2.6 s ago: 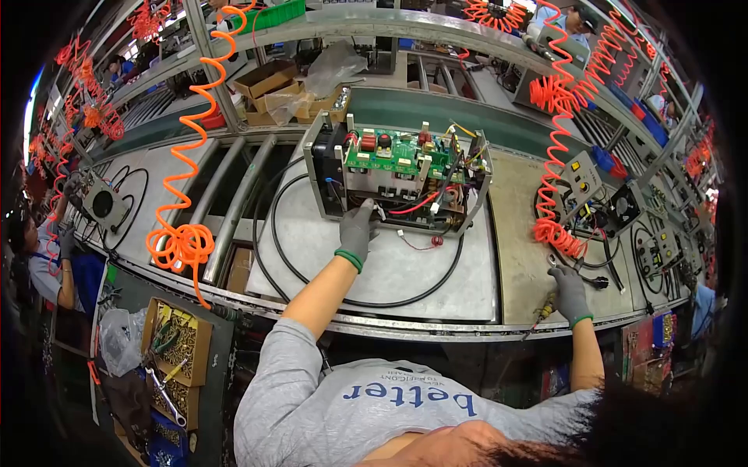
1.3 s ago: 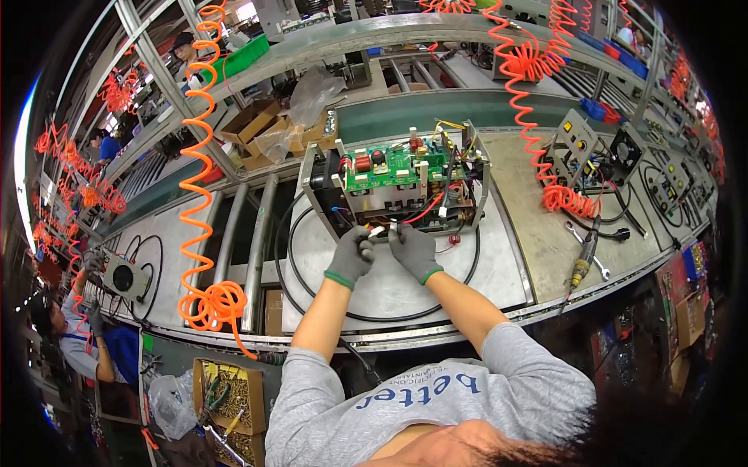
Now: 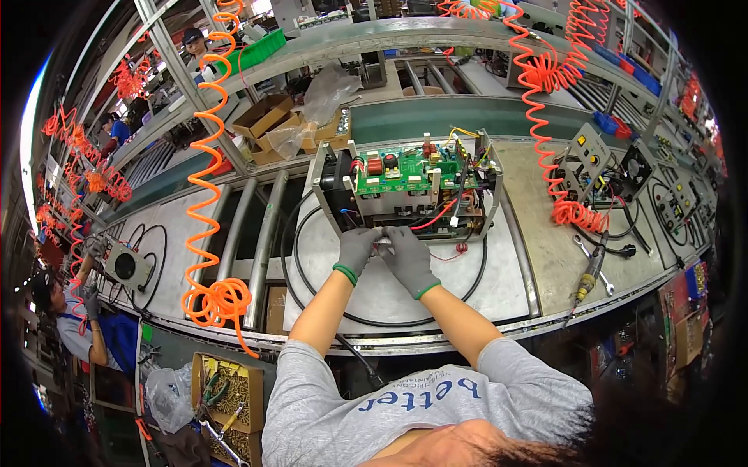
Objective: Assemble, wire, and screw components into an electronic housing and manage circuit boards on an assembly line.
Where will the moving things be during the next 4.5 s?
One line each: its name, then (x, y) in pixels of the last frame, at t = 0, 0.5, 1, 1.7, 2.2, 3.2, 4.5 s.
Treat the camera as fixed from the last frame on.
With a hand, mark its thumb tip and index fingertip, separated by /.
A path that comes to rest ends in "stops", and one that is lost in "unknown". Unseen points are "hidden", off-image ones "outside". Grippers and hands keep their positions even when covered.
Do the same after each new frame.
yellow and red wires with white connector: (381, 242) (380, 234) (391, 228) hidden hidden hidden (380, 239)
left hand: (379, 227)/(379, 237) (373, 237)/(380, 241) (385, 229)/(382, 227) (383, 237)/(382, 235) (384, 235)/(380, 234) (398, 241)/(391, 238) (388, 243)/(379, 242)
right hand: (382, 247)/(386, 230) (382, 238)/(380, 237) (401, 234)/(401, 225) (394, 230)/(398, 232) (397, 229)/(404, 232) (400, 233)/(410, 237) (408, 244)/(401, 229)

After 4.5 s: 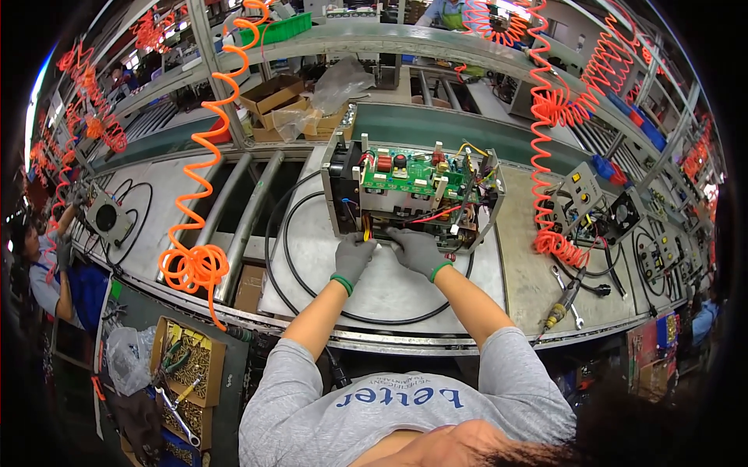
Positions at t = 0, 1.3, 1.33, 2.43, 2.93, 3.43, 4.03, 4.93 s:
yellow and red wires with white connector: (367, 235) (381, 227) (382, 227) (381, 224) (369, 219) stops
right hand: (394, 244)/(389, 228) (390, 233)/(389, 222) (388, 235)/(389, 223) (395, 238)/(394, 228) (381, 231)/(384, 226) (381, 231)/(386, 231) (384, 231)/(387, 229) (386, 237)/(387, 234)

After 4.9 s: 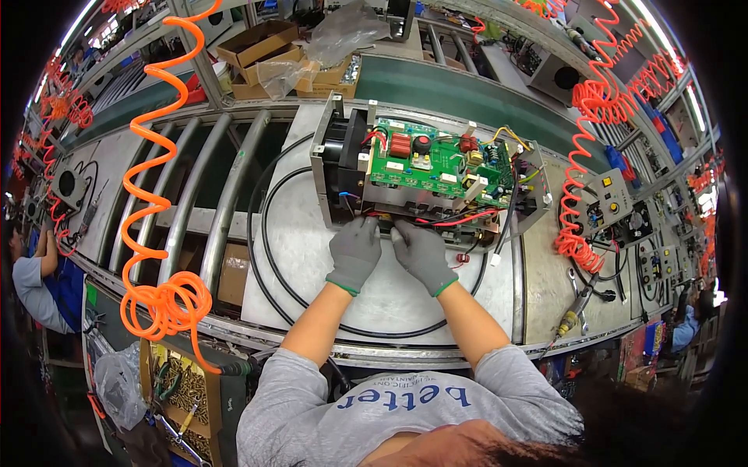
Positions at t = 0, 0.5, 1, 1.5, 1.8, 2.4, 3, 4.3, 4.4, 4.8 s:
silver combination wrench: (579, 301) (579, 301) (579, 301) (579, 301) (579, 301) (570, 281) (530, 307) hidden hidden (500, 278)
left hand: (375, 230)/(373, 222) (377, 234)/(375, 225) (370, 237)/(365, 221) (366, 248)/(361, 209) (371, 238)/(355, 205) (372, 240)/(363, 220) (376, 240)/(368, 211) (533, 232)/(548, 212) (512, 251)/(527, 233) (385, 234)/(373, 217)
right hand: (394, 230)/(395, 225) (393, 236)/(398, 236) (385, 230)/(390, 230) (451, 278)/(444, 255) (560, 282)/(563, 270) (563, 270)/(568, 261) (548, 274)/(536, 273) (468, 250)/(473, 223) (473, 250)/(477, 226) (473, 255)/(477, 242)

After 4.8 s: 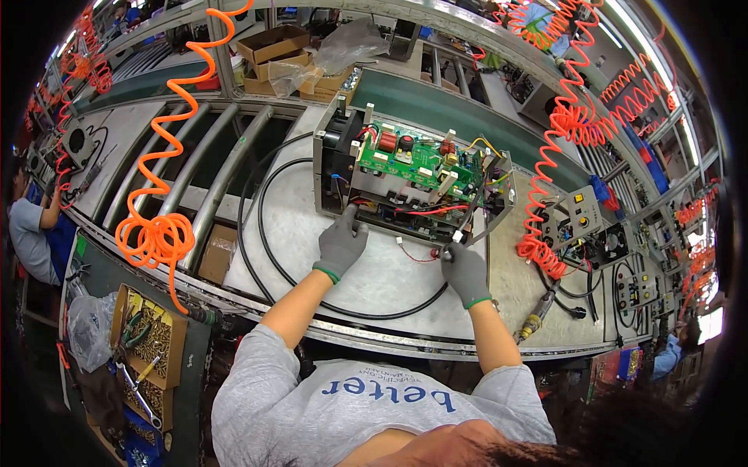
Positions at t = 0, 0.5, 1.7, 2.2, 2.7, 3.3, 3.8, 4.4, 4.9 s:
silver combination wrench: (467, 278) (386, 228) (433, 279) (512, 284) (472, 276) (474, 272) (479, 265) (506, 238) (488, 255)
yellow and red wires with white connector: (363, 203) (363, 205) (364, 203) (372, 189) stops
left hand: (364, 225)/(356, 209) (369, 227)/(359, 212) (359, 205)/(361, 209) (367, 212)/(369, 211) (510, 204)/(513, 185) (519, 184)/(519, 172) (521, 172)/(521, 160) (525, 175)/(523, 162) (522, 169)/(520, 157)
right hand: (444, 255)/(449, 245) (373, 227)/(380, 220) (393, 253)/(394, 243) (501, 262)/(495, 254) (446, 254)/(449, 242) (453, 257)/(457, 239) (461, 241)/(461, 230) (512, 231)/(500, 240) (488, 248)/(483, 251)

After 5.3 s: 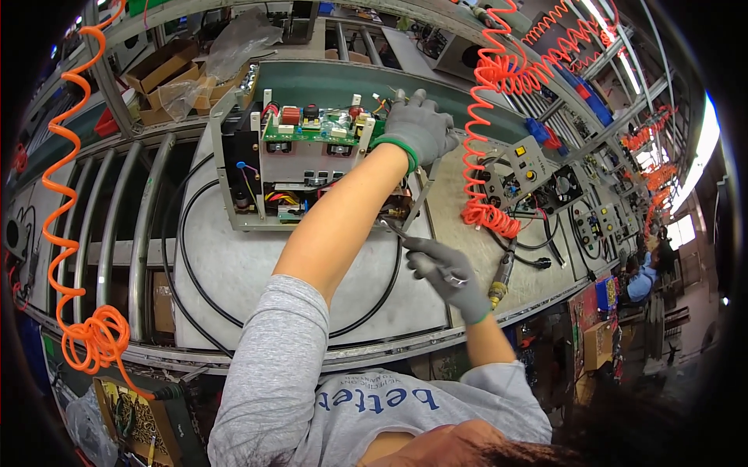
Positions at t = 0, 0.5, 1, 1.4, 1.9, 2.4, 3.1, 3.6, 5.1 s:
silver combination wrench: (422, 252) (427, 189) (421, 241) (432, 230) (438, 215) (386, 258) (402, 262) (430, 191) (417, 257)
right hand: (412, 257)/(407, 246) (412, 191)/(417, 204) (405, 236)/(405, 238) (414, 224)/(414, 229) (420, 204)/(418, 220) (380, 260)/(383, 259) (393, 260)/(395, 261) (411, 190)/(414, 207) (406, 243)/(407, 248)

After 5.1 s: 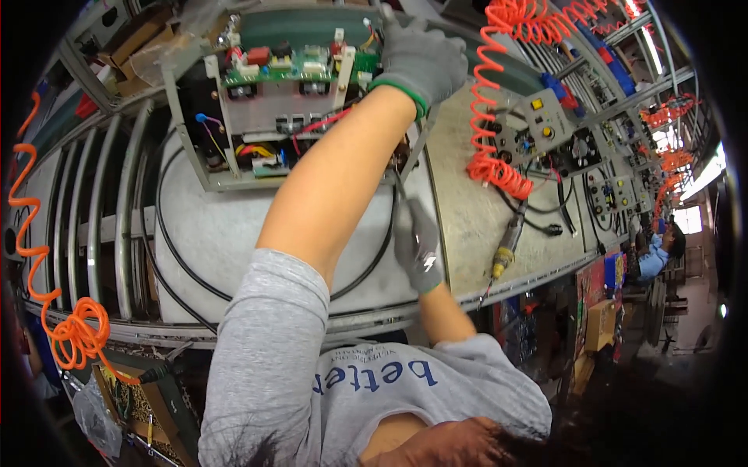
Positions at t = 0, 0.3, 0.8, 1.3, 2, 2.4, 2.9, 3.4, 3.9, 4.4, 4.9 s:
open metal housing with green circuit board: (299, 107) (299, 107) (299, 107) (273, 142) (240, 139) (161, 177) (88, 197) (46, 258) stops
white pallet board: (298, 222) (298, 222) (298, 222) (265, 248) (249, 225) (185, 260) (128, 242) (72, 284) stops
silver combination wrench: (410, 218) (401, 218) (394, 220) (425, 262) (376, 263) (311, 272) (262, 293) (509, 242) (498, 231) (479, 238) (497, 283)
pneumatic screwdriver with yellow band: (510, 241) (510, 241) (510, 241) (510, 241) (510, 241) (510, 241) (510, 241) (510, 241) (491, 240) (476, 245) (493, 275)
beige pallet board: (505, 193) (505, 193) (505, 193) (505, 193) (505, 193) (505, 193) (505, 193) (505, 193) (512, 208) (504, 211) (458, 220)
metal housing with yellow switch and fan: (549, 140) (549, 140) (549, 140) (549, 140) (549, 140) (549, 140) (549, 140) (549, 140) (551, 150) (541, 148) (505, 140)
yellow and red wires with white connector: (255, 151) (255, 151) (255, 151) (250, 187) hidden hidden hidden hidden hidden hidden hidden
black power cord with plug: (333, 297) (333, 297) (333, 297) (230, 322) (244, 302) (184, 294) (128, 285) (79, 356) stops
left hand: (452, 56)/(446, 49) (439, 53)/(433, 49) (441, 58)/(436, 52) (449, 139)/(450, 114) (252, 348)/(243, 333) (273, 264)/(249, 240) (185, 243)/(142, 238) (305, 239)/(277, 203) (439, 258)/(447, 234) (413, 255)/(418, 237) (322, 256)/(324, 245)
right hand: (398, 202)/(399, 207) (393, 206)/(392, 216) (382, 209)/(382, 211) (414, 270)/(422, 263) (368, 285)/(374, 271) (306, 293)/(313, 277) (254, 303)/(254, 287) (509, 233)/(510, 225) (482, 235)/(499, 238) (470, 259)/(490, 236) (478, 304)/(514, 251)

